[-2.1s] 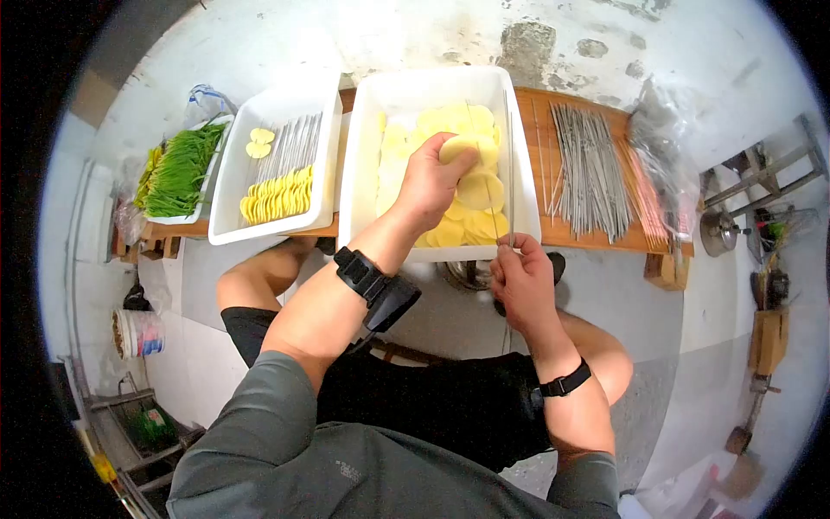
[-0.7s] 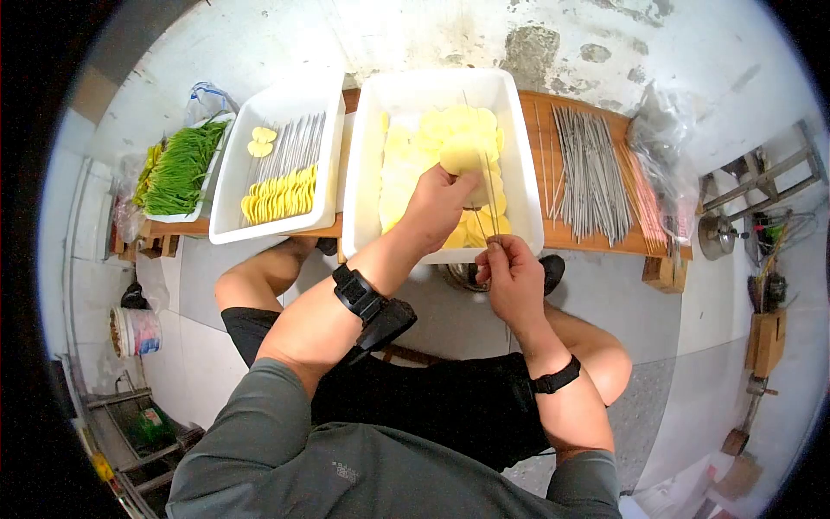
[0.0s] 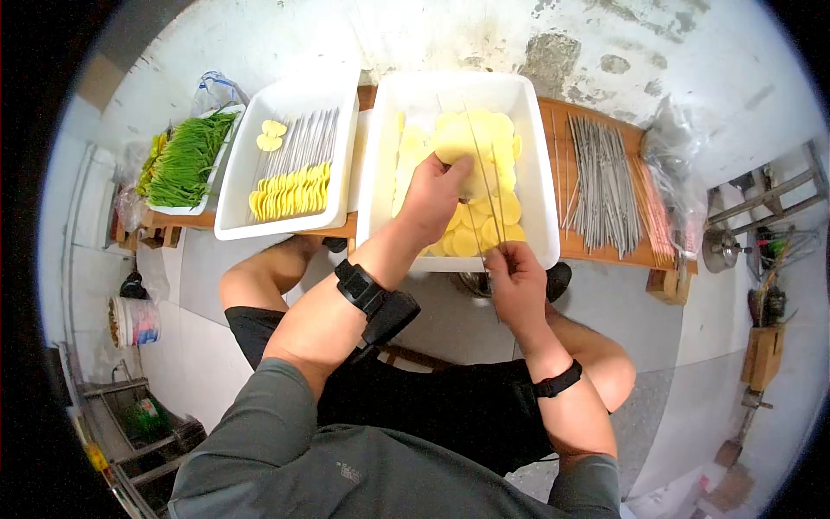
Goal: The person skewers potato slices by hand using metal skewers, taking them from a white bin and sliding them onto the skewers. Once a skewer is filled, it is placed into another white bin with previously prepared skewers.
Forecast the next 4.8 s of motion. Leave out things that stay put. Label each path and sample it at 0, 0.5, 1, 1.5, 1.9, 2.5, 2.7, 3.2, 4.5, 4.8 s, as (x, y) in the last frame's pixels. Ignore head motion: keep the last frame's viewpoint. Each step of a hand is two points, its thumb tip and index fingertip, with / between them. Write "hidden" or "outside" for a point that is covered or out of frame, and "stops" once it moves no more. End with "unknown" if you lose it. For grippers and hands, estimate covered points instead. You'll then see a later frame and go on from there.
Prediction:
metal skewer with two potato slices: (462, 165) (460, 159) (462, 161) (464, 161) (468, 170) (457, 163) (450, 157) (436, 144) (422, 120) (425, 118)
small bunch of metal skewers: (493, 208) (493, 200) (493, 201) (496, 204) (498, 202) (472, 201) (488, 205) (481, 207) stops
left hand: (468, 152)/(482, 146) (471, 148)/(482, 149) (469, 151)/(481, 154) (470, 145)/(485, 153) (480, 172)/(488, 184) (473, 161)/(475, 164) (457, 153)/(465, 152) (444, 138)/(456, 140) (428, 113)/(436, 107) (433, 110)/(441, 105)
right hand: (494, 248)/(495, 249) (477, 254)/(481, 256) (475, 257)/(479, 259) (477, 260)/(481, 262) (483, 255)/(488, 258) (479, 256)/(484, 255) (484, 253)/(482, 253) (491, 254)/(491, 249) (489, 260)/(490, 257) (491, 261)/(492, 258)

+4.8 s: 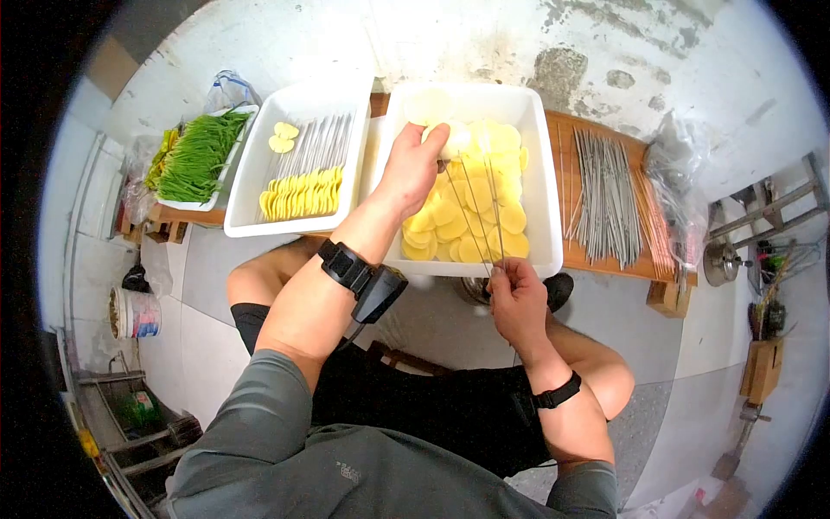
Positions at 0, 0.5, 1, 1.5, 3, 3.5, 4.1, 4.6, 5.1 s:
metal skewer with two potato slices: (438, 127) (443, 127) (443, 127) (448, 126) (462, 138) (470, 149) (472, 146) (482, 157) (477, 160)
small bunch of metal skewers: (489, 221) (492, 220) (492, 220) (494, 220) (501, 218) (503, 216) (506, 218) stops
left hand: (446, 120)/(454, 115) (450, 121)/(455, 112) (454, 120)/(460, 113) (459, 117)/(466, 108) (464, 129)/(477, 133) (473, 142)/(483, 128) (476, 137)/(482, 116) (484, 145)/(491, 124) (459, 120)/(478, 125)

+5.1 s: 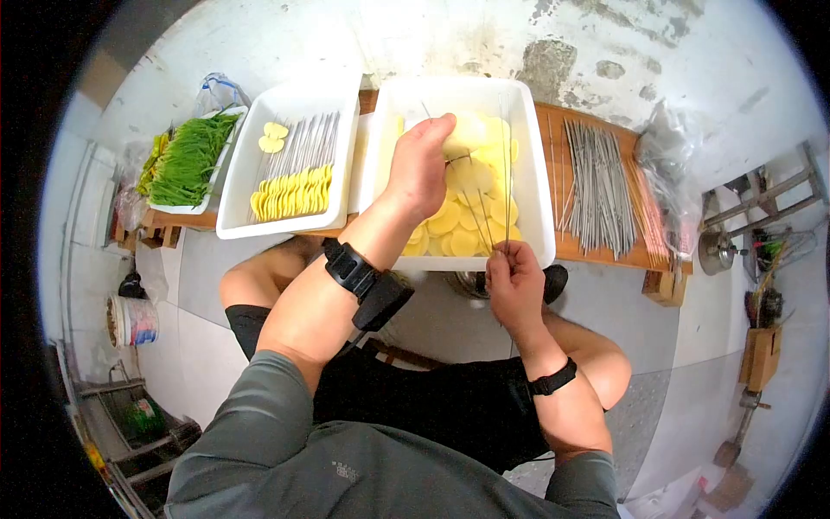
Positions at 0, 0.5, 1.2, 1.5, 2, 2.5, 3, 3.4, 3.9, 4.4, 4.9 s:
metal skewer with two potato slices: (466, 153) (477, 173) (458, 172) (357, 113) (272, 126) (280, 137) stops
small bunch of metal skewers: (501, 208) (506, 208) (489, 219) (501, 202) (493, 181) (482, 176) (480, 178) (478, 185) (476, 179) stops
left hand: (447, 113)/(466, 118) (464, 134)/(479, 140) (461, 162)/(464, 156) (359, 104)/(361, 105) (270, 122)/(264, 123) (274, 131)/(267, 128) (274, 142)/(266, 132) (265, 132)/(265, 132) (274, 140)/(266, 137) (285, 145)/(270, 137) (278, 142)/(263, 138)
right hand: (496, 251)/(496, 248) (493, 246)/(491, 245) (484, 245)/(480, 240) (503, 241)/(495, 240) (482, 227)/(476, 230) (471, 222)/(467, 225) (470, 225)/(466, 227) stops

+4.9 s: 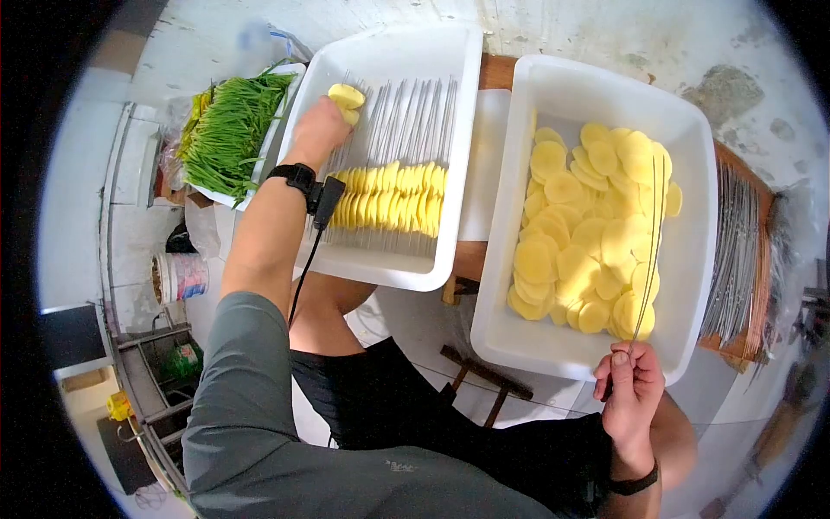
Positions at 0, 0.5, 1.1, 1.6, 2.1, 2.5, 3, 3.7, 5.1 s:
small bunch of metal skewers: (648, 280) (648, 280) (646, 280) (645, 280) (645, 280) (645, 280) hidden hidden (611, 359)
left hand: (349, 118)/(327, 110) (346, 121)/(332, 105) (343, 117)/(343, 110) (351, 121)/(343, 117) (344, 120)/(343, 114) (351, 125)/(349, 113) (355, 157)/(349, 143) (562, 267)/(567, 248) (604, 267)/(607, 248)

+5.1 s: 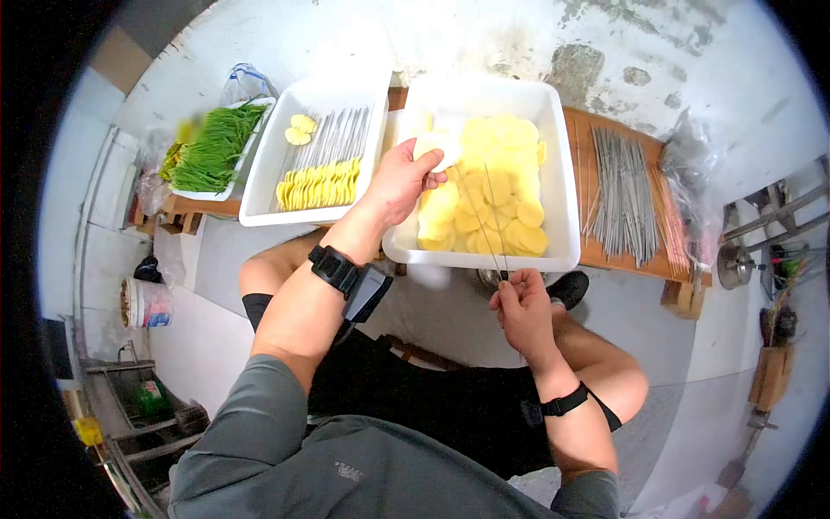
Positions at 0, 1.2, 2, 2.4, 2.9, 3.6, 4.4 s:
small bunch of metal skewers: (493, 240) (494, 240) (499, 238) (500, 239) (502, 240) (557, 228) (562, 227)
yellow potato slice: (437, 151) (441, 147) (453, 156) (455, 157) (463, 171) (544, 193) (547, 192)
left hand: (443, 148)/(447, 144) (452, 140)/(457, 136) (464, 161)/(467, 160) (464, 151)/(466, 146) (473, 161)/(469, 156) (441, 204)/(445, 186) (455, 172)/(454, 163)
right hand: (501, 280)/(507, 278) (503, 279)/(501, 275) (500, 277)/(498, 275) (499, 276)/(497, 274) (498, 275)/(495, 274) (546, 249)/(541, 247) (552, 250)/(547, 248)

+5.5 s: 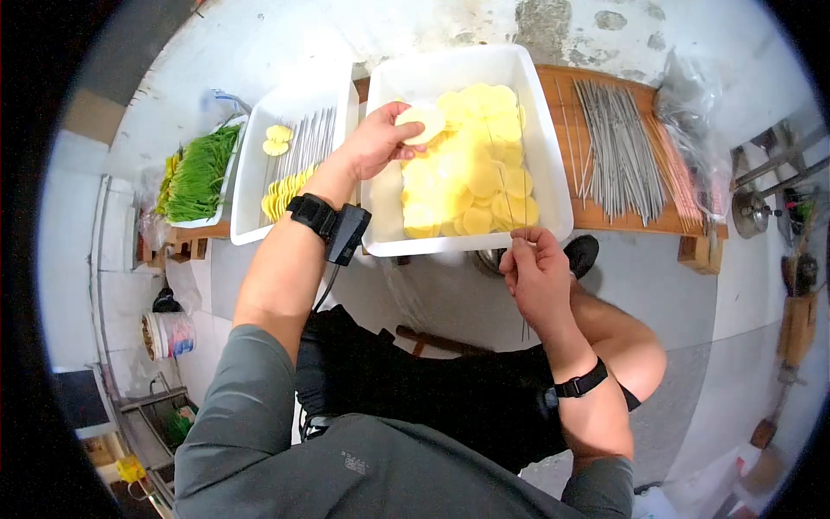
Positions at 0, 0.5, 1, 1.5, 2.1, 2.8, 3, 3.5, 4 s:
small bunch of metal skewers: (517, 208) (513, 203) (522, 204) (511, 263) (282, 416) (230, 432) (217, 428) (485, 228) (471, 221)
yellow potato slice: (493, 162) (488, 156) (502, 160) (500, 184) (221, 260) (183, 367) (175, 382) (473, 176) (453, 164)
pale round potato slice: (420, 123) (423, 129) (425, 134) (431, 135) (430, 162) (425, 169) (411, 167) (373, 170) (402, 155)
left hand: (422, 118)/(422, 114) (425, 161)/(421, 151) (422, 138)/(426, 126) (423, 123)/(429, 123) (422, 151)/(432, 150) (414, 155)/(426, 152) (404, 157)/(413, 151) (370, 166)/(377, 158) (400, 153)/(407, 143)
right hand: (516, 237)/(511, 234) (512, 235)/(508, 233) (517, 236)/(513, 234) (501, 298)/(487, 272) outside/(311, 442) outside/(278, 467) outside/(259, 458) (484, 264)/(481, 262) (480, 257)/(480, 254)

